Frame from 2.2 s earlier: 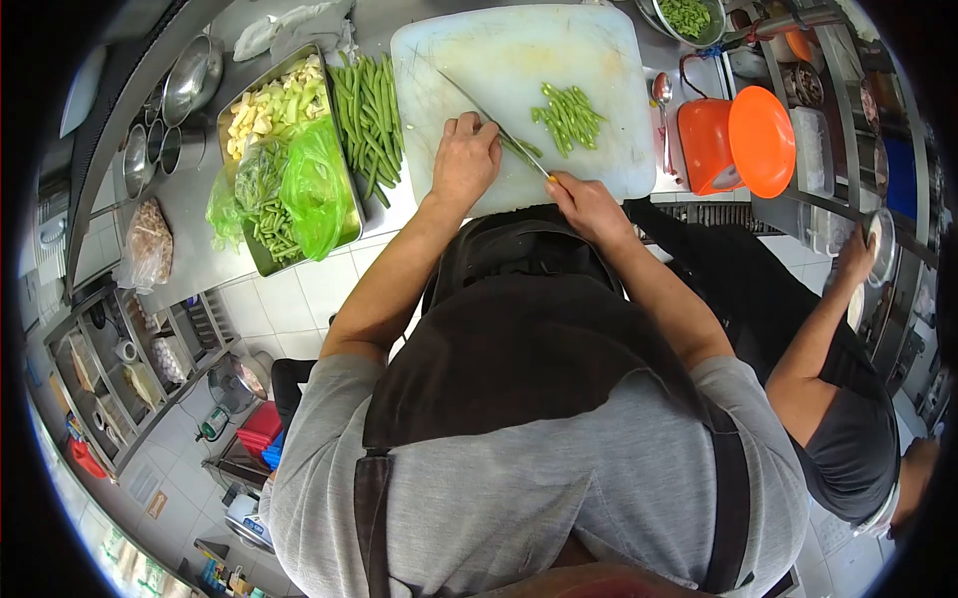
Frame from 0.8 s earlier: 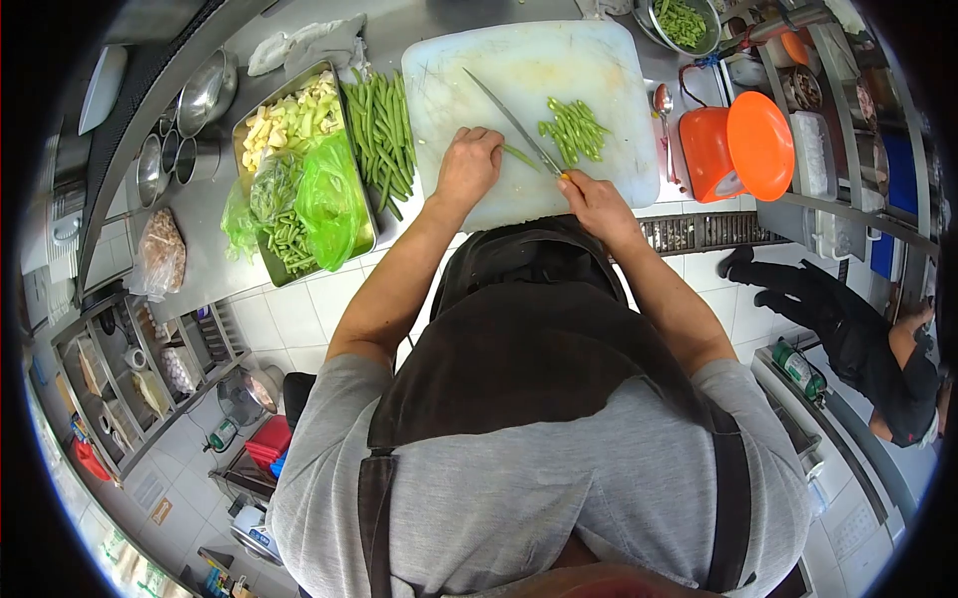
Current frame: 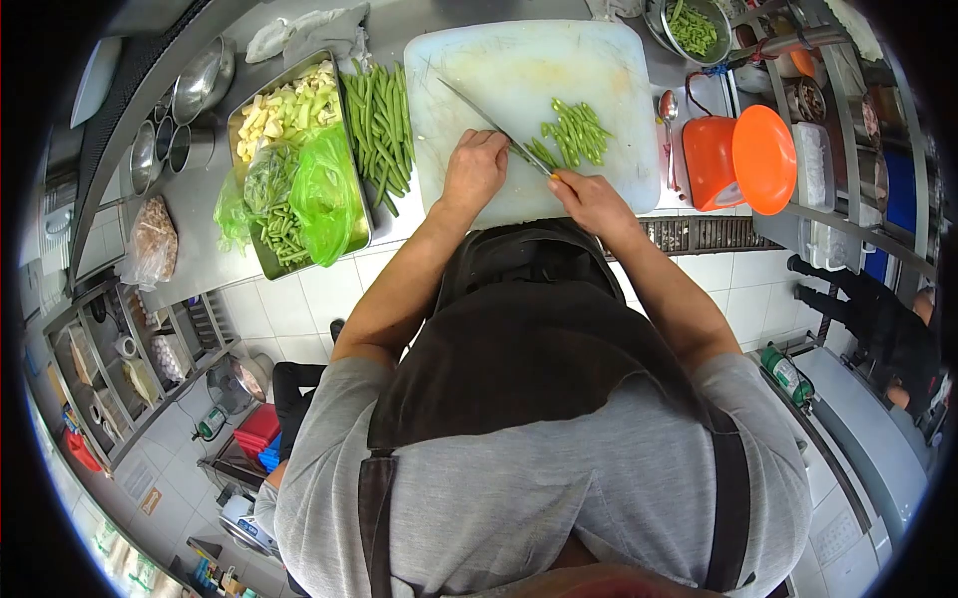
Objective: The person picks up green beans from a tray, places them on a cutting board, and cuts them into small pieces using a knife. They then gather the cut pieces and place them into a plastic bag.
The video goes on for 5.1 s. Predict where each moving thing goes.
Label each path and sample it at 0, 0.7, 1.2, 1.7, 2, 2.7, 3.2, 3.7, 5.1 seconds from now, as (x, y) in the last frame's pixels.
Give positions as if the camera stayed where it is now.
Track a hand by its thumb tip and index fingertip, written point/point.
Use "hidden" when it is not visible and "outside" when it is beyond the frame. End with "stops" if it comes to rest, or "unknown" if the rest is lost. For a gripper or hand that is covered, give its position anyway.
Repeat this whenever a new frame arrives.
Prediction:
kitchen knife with orange handle: (510, 141) (511, 133) (506, 125) (553, 134) (553, 135) (544, 159) (529, 146) (510, 132) (512, 133)
green bean: hidden hidden hidden hidden (539, 157) (531, 156) (528, 153) (527, 153) (520, 150)
left hand: (501, 149)/(506, 144) (501, 149)/(504, 145) (418, 120)/(414, 108) (379, 116)/(373, 117) (515, 155)/(518, 150) (513, 153)/(518, 148) stops
right hand: (553, 184)/(556, 183) (548, 172)/(550, 171) (548, 171)/(547, 168) (590, 188)/(588, 193) (588, 188)/(589, 188) (595, 208)/(598, 202) (574, 189)/(576, 185) (554, 174)/(558, 176) (550, 175)/(553, 174)

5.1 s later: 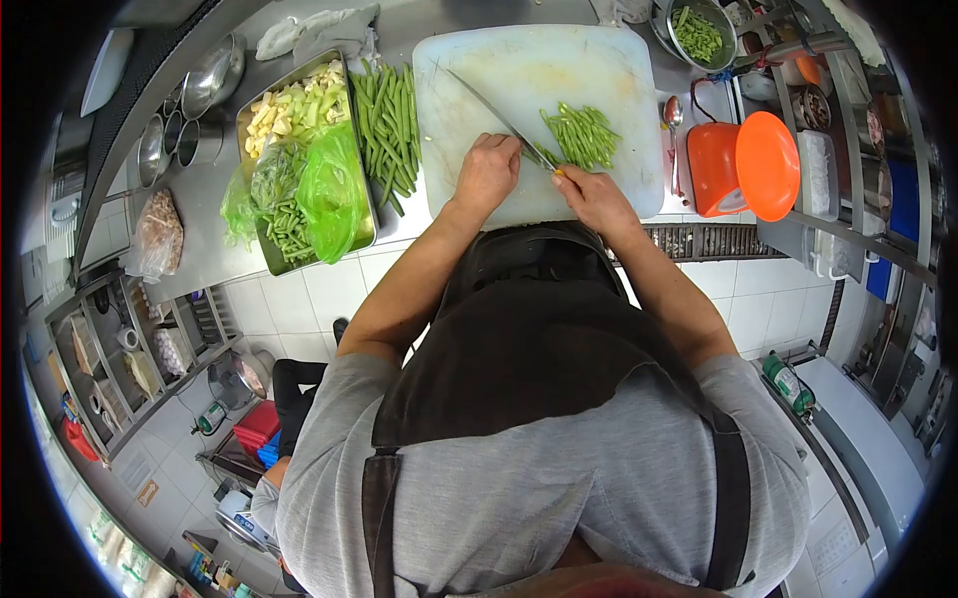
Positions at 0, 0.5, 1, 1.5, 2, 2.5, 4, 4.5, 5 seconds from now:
kitchen knife with orange handle: (518, 136) (504, 111) (540, 146) (556, 144) (558, 143) (556, 142) (508, 143) (512, 146) (515, 147)
green bean: hidden hidden hidden (491, 110) (527, 161) (542, 167) (509, 175) stops
left hand: (514, 152)/(517, 148) (508, 153)/(512, 148) (379, 108)/(370, 108) (486, 126)/(486, 126) (497, 167)/(505, 147) (538, 170)/(544, 146) (509, 143)/(507, 141) (622, 95)/(615, 87) (767, 469)/(806, 469)
right hand: (555, 178)/(558, 177) (538, 154)/(541, 156) (577, 195)/(578, 193) (587, 192)/(587, 190) (589, 190)/(588, 201) (587, 192)/(588, 193) (548, 187)/(553, 182) stops

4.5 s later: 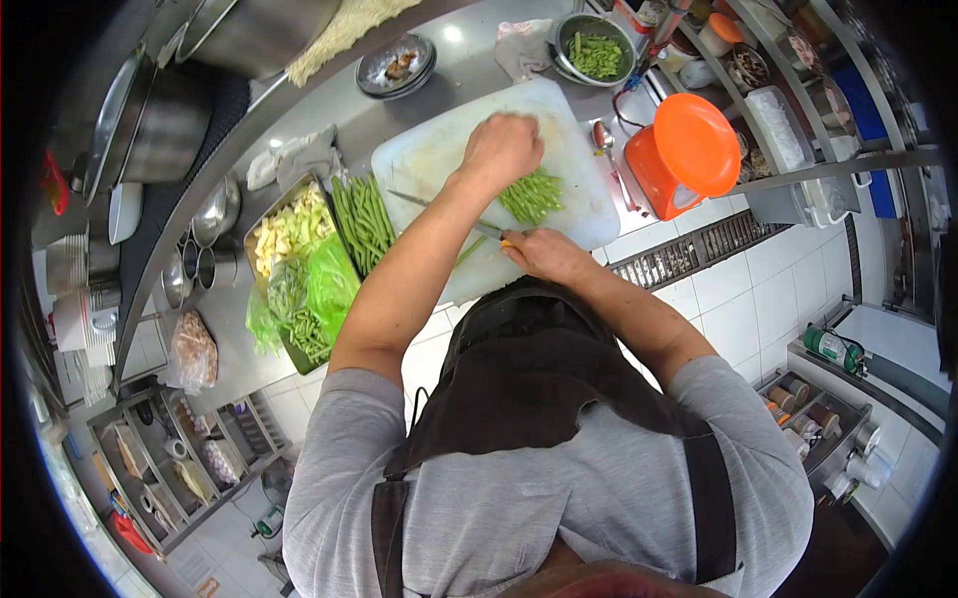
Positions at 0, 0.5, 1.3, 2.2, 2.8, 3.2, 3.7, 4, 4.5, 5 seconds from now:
kitchen knife with orange handle: (465, 220) (469, 220) (480, 211) (501, 231) (479, 219) (471, 217) (463, 213) stops
green bean: (470, 250) (470, 250) (469, 249) (496, 230) (492, 229) (490, 228) (483, 226) stops
left hand: (533, 142)/(528, 138) (668, 414)/(716, 400) (448, 265)/(448, 254) (476, 228)/(477, 224) (475, 230)/(475, 227) (474, 232)/(476, 228) (472, 230)/(470, 225) stops
right hand: (505, 252)/(512, 243) (506, 250)/(512, 245) (519, 244)/(524, 242) (544, 263)/(550, 257) (524, 248)/(530, 244) (517, 245)/(520, 238) (506, 241)/(514, 242) (505, 242)/(515, 242) (501, 239)/(507, 238) (501, 236)/(509, 236)

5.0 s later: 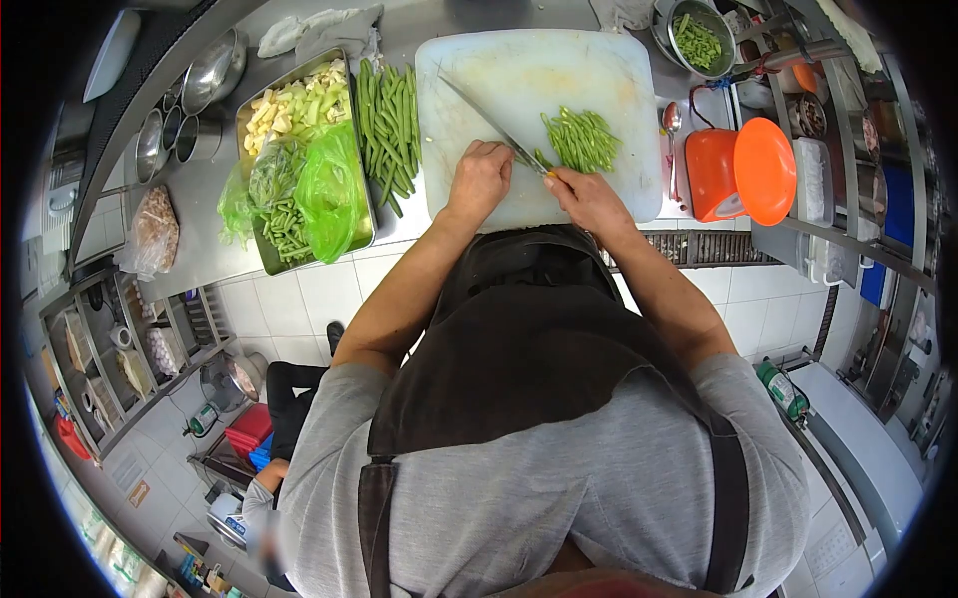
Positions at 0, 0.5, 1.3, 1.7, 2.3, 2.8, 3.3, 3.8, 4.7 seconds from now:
kitchen knife with orange handle: (507, 139) (511, 121) (550, 145) (549, 148) (561, 180) (544, 158) (541, 156) (521, 149) (509, 149)
green bean: hidden hidden hidden (536, 169) (542, 172) (538, 170) (536, 170) (519, 161) (517, 159)
left hand: (506, 159)/(510, 155) (504, 157)/(507, 152) (344, 123)/(334, 130) (513, 164)/(518, 156) (522, 165)/(526, 163) (521, 166)/(526, 163) (522, 167)/(525, 166) (500, 157)/(504, 151) (502, 158)/(505, 155)
right hand: (548, 179)/(552, 180) (540, 164)/(543, 168) (585, 196)/(584, 197) (584, 195)/(585, 197) (607, 231)/(609, 228) (587, 206)/(590, 207) (582, 203)/(585, 207) (559, 191)/(563, 192) (550, 191)/(554, 195)

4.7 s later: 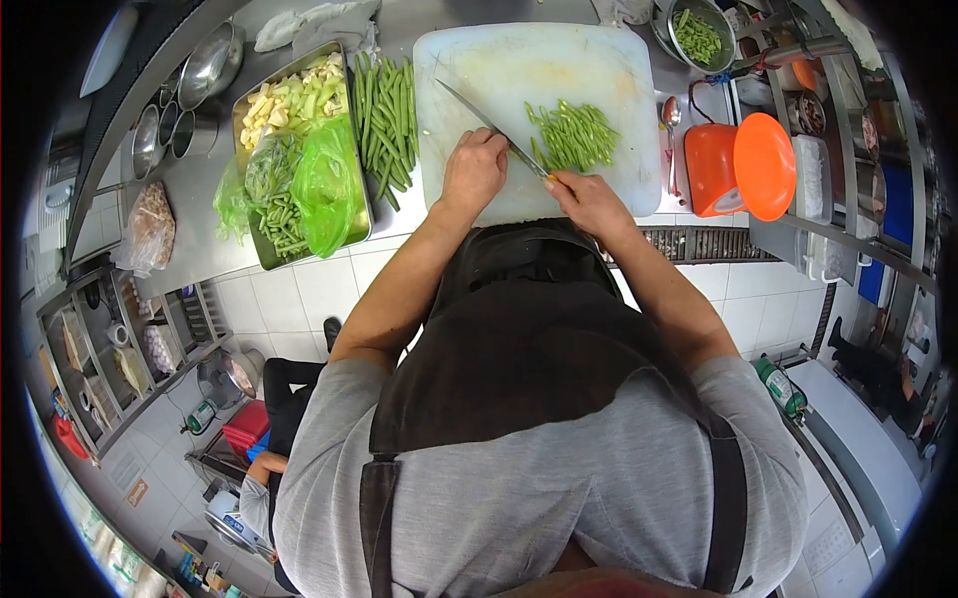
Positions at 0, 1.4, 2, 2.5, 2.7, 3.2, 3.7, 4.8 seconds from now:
kitchen knife with orange handle: (507, 142) (525, 153) (505, 141) (500, 137) (494, 128) (512, 165) (546, 143) (542, 157)
left hand: (500, 151)/(503, 148) (511, 161)/(515, 156) (510, 163)/(512, 159) (508, 162)/(510, 157) (508, 162)/(510, 156) (405, 115)/(390, 116) (403, 112)/(395, 108) (510, 155)/(513, 153)
right hand: (549, 184)/(552, 188) (563, 200)/(566, 202) (545, 189)/(548, 183) (539, 180)/(544, 185) (532, 169)/(539, 172) (557, 209)/(560, 203) (584, 194)/(584, 193) (579, 208)/(582, 202)

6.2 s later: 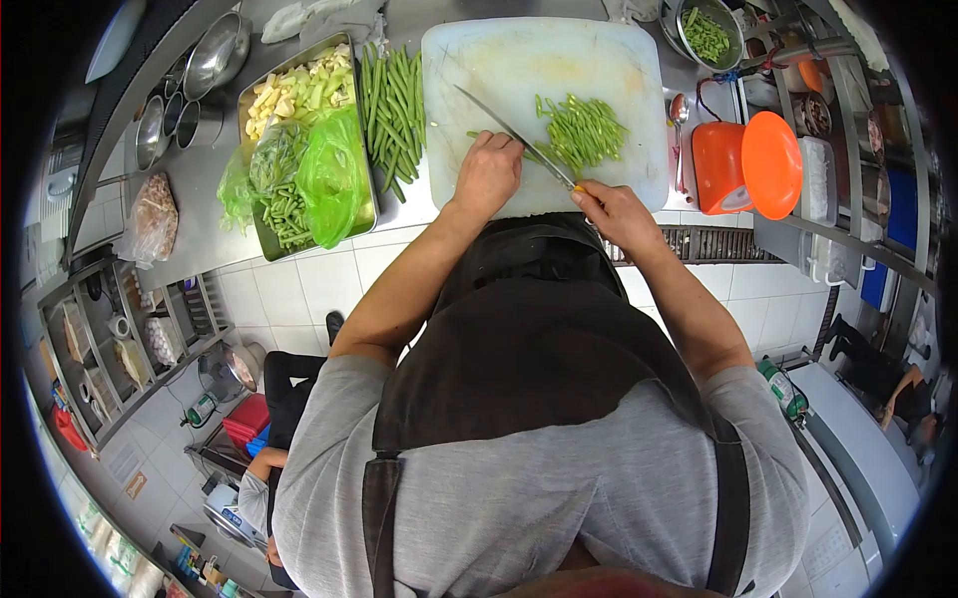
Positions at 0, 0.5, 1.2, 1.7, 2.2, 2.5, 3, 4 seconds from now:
kitchen knife with orange handle: (530, 148) (508, 131) (527, 149) (514, 136) (503, 128) (504, 129) (516, 139) (492, 116)
green bean: (518, 148) (491, 142) (503, 143) (505, 144) (506, 145) (507, 144) (517, 146) (516, 145)
left hand: (514, 157)/(519, 154) (483, 141)/(482, 133) (512, 151)/(514, 146) (511, 152)/(515, 146) (510, 153)/(514, 146) (496, 145)/(498, 139) (505, 147)/(509, 143) (503, 152)/(508, 145)
right hand: (575, 193)/(578, 190) (548, 172)/(554, 174) (571, 191)/(574, 189) (557, 181)/(561, 180) (543, 171)/(546, 170) (546, 171)/(550, 173) (559, 180)/(563, 177) (531, 156)/(535, 156)

